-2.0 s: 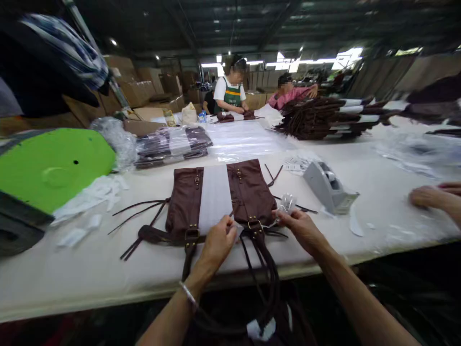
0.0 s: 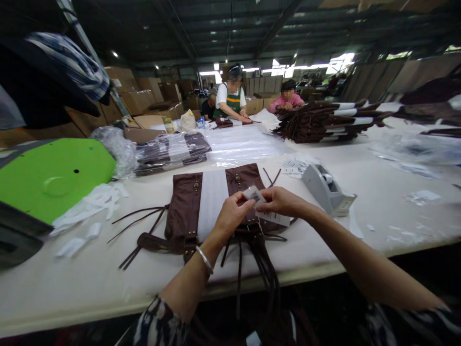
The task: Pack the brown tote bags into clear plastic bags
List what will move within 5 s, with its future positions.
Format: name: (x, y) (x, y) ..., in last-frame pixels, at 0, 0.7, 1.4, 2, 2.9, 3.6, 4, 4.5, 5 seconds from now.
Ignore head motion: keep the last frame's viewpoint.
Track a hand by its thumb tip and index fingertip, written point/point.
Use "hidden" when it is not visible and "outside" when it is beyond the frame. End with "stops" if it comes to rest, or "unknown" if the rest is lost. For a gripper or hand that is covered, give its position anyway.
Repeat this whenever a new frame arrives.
white hang tag with small packet: (261, 203) (242, 206) (240, 205) (245, 202) (245, 209) stops
left hand: (254, 201)/(254, 197) (239, 201)/(236, 201) (237, 195)/(234, 194) (244, 194)/(241, 190) (231, 203)/(231, 196) (224, 183)/(225, 180) (205, 170)/(206, 172) (202, 179)/(207, 185) (191, 182)/(196, 186)
right hand: (258, 210)/(255, 208) (235, 195)/(230, 197) (248, 211)/(245, 204) (244, 193)/(248, 193) (245, 204)/(240, 196) (230, 206)/(230, 205) (229, 182)/(229, 189) (221, 192)/(224, 192) (218, 187)/(217, 187)

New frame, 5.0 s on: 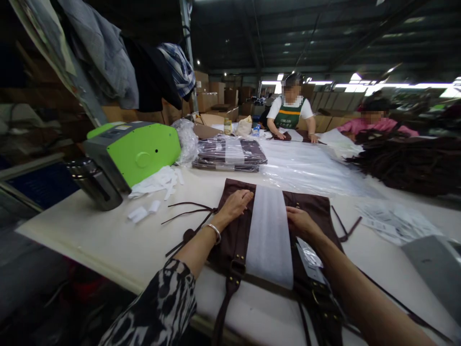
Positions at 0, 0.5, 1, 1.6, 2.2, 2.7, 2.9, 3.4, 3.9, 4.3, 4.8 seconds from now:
left hand: (249, 194)/(250, 199) (215, 221)/(216, 221) (224, 210)/(225, 209) (231, 209)/(227, 218) (220, 224)/(215, 212) (248, 188)/(242, 177) (241, 194)/(235, 185) (236, 190)/(234, 191) (234, 185)/(232, 185) (238, 200)/(238, 190) (235, 200)/(238, 193)
right hand: (277, 211)/(274, 210) (289, 231)/(286, 227) (298, 249)/(294, 242) (320, 260)/(312, 254) (312, 271)/(302, 265) (296, 193)/(301, 184) (293, 201)/(298, 196) (304, 212)/(295, 206) (304, 206)/(310, 200) (326, 204)/(322, 198) (361, 275)/(350, 265)

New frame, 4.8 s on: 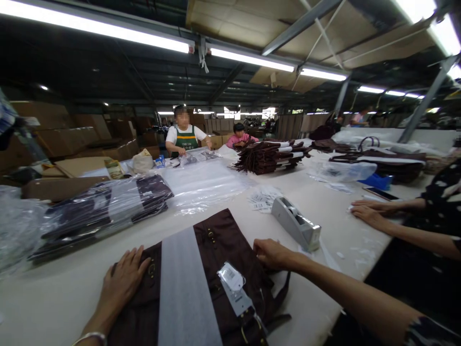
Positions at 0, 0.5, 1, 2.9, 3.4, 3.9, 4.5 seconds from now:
brown tote bag with white band: (187, 286) (189, 272) stops
clear plastic bag: hidden hidden hidden (199, 222) hidden (139, 257) (185, 219)
left hand: (140, 269)/(145, 254) (143, 264)/(144, 250) (148, 262)/(142, 250) outside/(0, 200) unknown
right hand: (259, 257)/(253, 254) (239, 216)/(236, 211) (219, 235)/(216, 224) unknown

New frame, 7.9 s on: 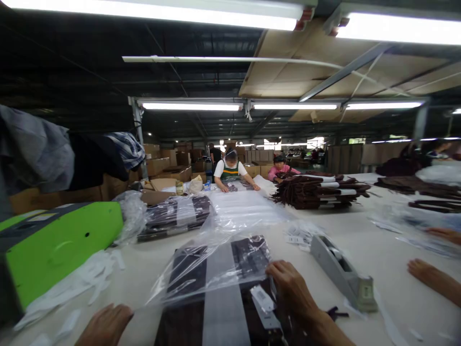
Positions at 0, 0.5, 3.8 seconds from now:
brown tote bag with white band: (223, 293) (223, 293) (218, 285)
clear plastic bag: (212, 259) (208, 278) (218, 279)
left hand: (120, 321)/(131, 314) (233, 310)/(237, 303) (229, 299)/(233, 291)
right hand: (275, 277)/(267, 279) (269, 291)/(272, 300) (251, 307)/(252, 303)

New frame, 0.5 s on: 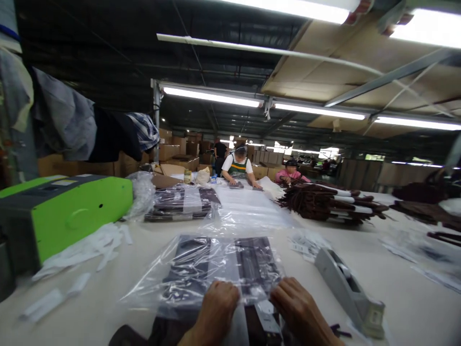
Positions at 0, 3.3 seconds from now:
brown tote bag with white band: (223, 288) (210, 274)
clear plastic bag: (212, 269) (223, 272)
left hand: (234, 304)/(238, 299) (232, 294)/(236, 287)
right hand: (275, 294)/(277, 304) (254, 306)/(254, 302)

